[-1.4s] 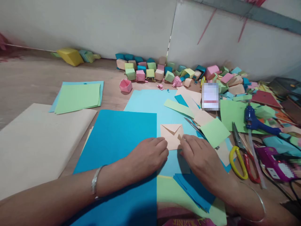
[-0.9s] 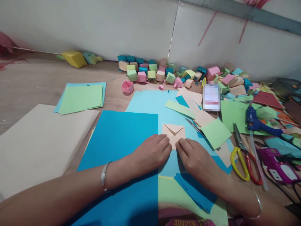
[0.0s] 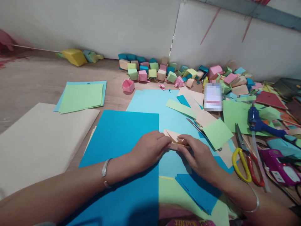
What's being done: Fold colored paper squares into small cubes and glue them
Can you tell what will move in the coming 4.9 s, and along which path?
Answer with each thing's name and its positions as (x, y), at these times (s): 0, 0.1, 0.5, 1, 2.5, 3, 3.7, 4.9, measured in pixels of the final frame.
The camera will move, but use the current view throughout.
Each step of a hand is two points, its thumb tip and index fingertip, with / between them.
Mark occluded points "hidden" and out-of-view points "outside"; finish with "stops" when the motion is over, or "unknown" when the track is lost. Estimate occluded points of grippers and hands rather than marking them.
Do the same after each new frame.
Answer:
folded peach paper square: (174, 140) (175, 140) (175, 140) (175, 139) (179, 135) (178, 133) (178, 137) (176, 138)
left hand: (172, 145)/(168, 146) (171, 144)/(169, 144) (172, 140)/(172, 139) (175, 145)/(169, 145) (169, 134)/(171, 127) (175, 134)/(172, 136) (175, 138)/(177, 134) (173, 139)/(174, 129)
right hand: (179, 147)/(179, 142) (179, 147)/(178, 148) (180, 145)/(181, 146) (180, 147)/(179, 145) (185, 138)/(183, 139) (188, 132)/(186, 141) (185, 138)/(181, 136) (188, 138)/(181, 129)

